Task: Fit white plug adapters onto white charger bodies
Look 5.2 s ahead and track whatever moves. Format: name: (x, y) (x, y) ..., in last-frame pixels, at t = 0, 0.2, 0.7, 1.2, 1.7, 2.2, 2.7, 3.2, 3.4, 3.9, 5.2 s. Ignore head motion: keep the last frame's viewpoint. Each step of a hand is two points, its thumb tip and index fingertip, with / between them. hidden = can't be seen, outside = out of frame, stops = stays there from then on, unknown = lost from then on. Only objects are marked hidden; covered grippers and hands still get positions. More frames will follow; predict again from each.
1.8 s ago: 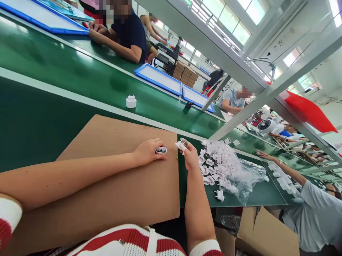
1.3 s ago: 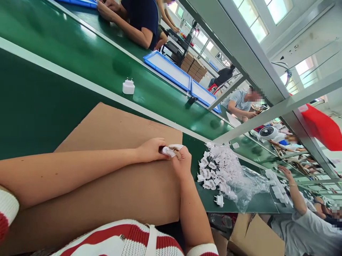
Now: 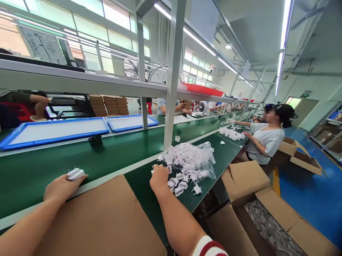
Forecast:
white charger body: (78, 176) outside stops
white plug adapter: (73, 172) (46, 179) outside stops
white charger body: hidden hidden (153, 150) (153, 150) (153, 150) (153, 150) (153, 150) (121, 158) (116, 171) (103, 210) (90, 218)
white plug adapter: (154, 171) (142, 174) (128, 186) (113, 192) (105, 198) (116, 186) (125, 178) (126, 175) (125, 178) (94, 210) (91, 214)
left hand: (88, 169)/(75, 176) (95, 176)/(75, 171) (113, 195)/(112, 186) (114, 195)/(116, 197) (111, 196)/(114, 198) (116, 199)/(115, 187) (116, 174)/(115, 169) (128, 158)/(123, 156) (121, 174)/(119, 168) (115, 208)/(111, 209) (113, 209)/(107, 215)
right hand: (155, 175)/(153, 168) (144, 180)/(138, 172) (123, 188)/(123, 183) (107, 199)/(121, 188) (105, 203)/(118, 192) (120, 186)/(128, 177) (136, 175)/(135, 173) (131, 175)/(134, 174) (129, 175)/(134, 172) (120, 200)/(110, 199) (122, 202)/(113, 206)

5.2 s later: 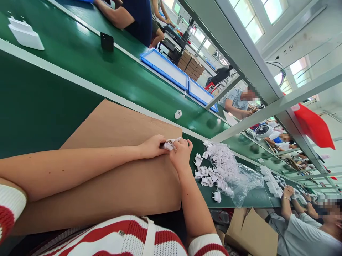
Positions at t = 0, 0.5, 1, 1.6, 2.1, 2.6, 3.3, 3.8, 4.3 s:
white charger body: (165, 146) (172, 145) (157, 119) (143, 94) stops
white plug adapter: (169, 145) (174, 143) (158, 116) (142, 88) stops
white charger body: (178, 114) (178, 114) (178, 114) (171, 110) (172, 153) (169, 151) (165, 150) (166, 149) (161, 112)
white plug adapter: hidden hidden (187, 153) (177, 141) (178, 142) (179, 148) (169, 151) (168, 148) (161, 109)
left hand: (170, 151)/(164, 150) (171, 147)/(168, 143) unknown
right hand: (173, 150)/(168, 148) (174, 145)/(180, 137) (195, 157)/(193, 151) (186, 143)/(188, 139) (186, 144)/(186, 141) (178, 145)/(179, 141) (175, 156)/(166, 151) (175, 155)/(167, 153) (174, 145)/(176, 141)

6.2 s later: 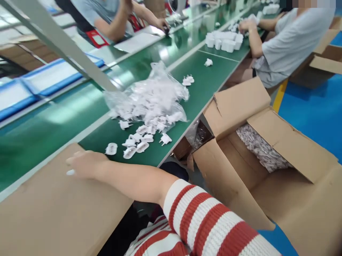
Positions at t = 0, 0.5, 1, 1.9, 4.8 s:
white plug adapter: (111, 149) (111, 149) (111, 149) (111, 149) (70, 156)
right hand: (65, 177)/(70, 170) (72, 173)/(72, 171) (75, 170)/(69, 172) (61, 180)/(64, 178) (55, 165)/(63, 156)

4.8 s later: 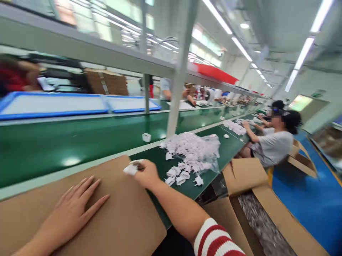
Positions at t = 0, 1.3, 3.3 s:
white charger body: (146, 137) (121, 144) (89, 194)
white plug adapter: (131, 169) (127, 182) (110, 180)
left hand: (102, 197)/(100, 181) (126, 144)/(128, 137) (111, 187)/(108, 188)
right hand: (123, 173)/(127, 167) (125, 187)/(120, 183) unknown

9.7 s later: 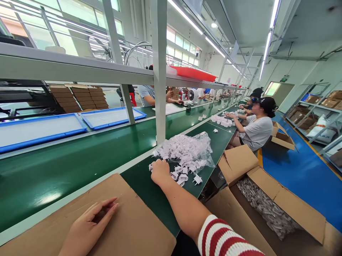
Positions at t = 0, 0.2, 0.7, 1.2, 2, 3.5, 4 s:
white charger body: (160, 138) (160, 138) (160, 138) (160, 138) (160, 138) (103, 166) (81, 213)
white plug adapter: (152, 167) (145, 170) (120, 201) (118, 201) (120, 197) (119, 214) (128, 184)
left hand: (116, 205)/(117, 202) (116, 205)/(116, 201) (113, 206)/(111, 205) (111, 207)/(110, 204) (113, 204)/(115, 205) (102, 168)/(104, 164) (107, 201)/(105, 196)
right hand: (153, 172)/(152, 168) (145, 175)/(144, 173) (125, 208)/(120, 204) (125, 210)/(115, 203) (111, 207)/(117, 197) (125, 217)/(119, 213) (120, 187)/(122, 183)

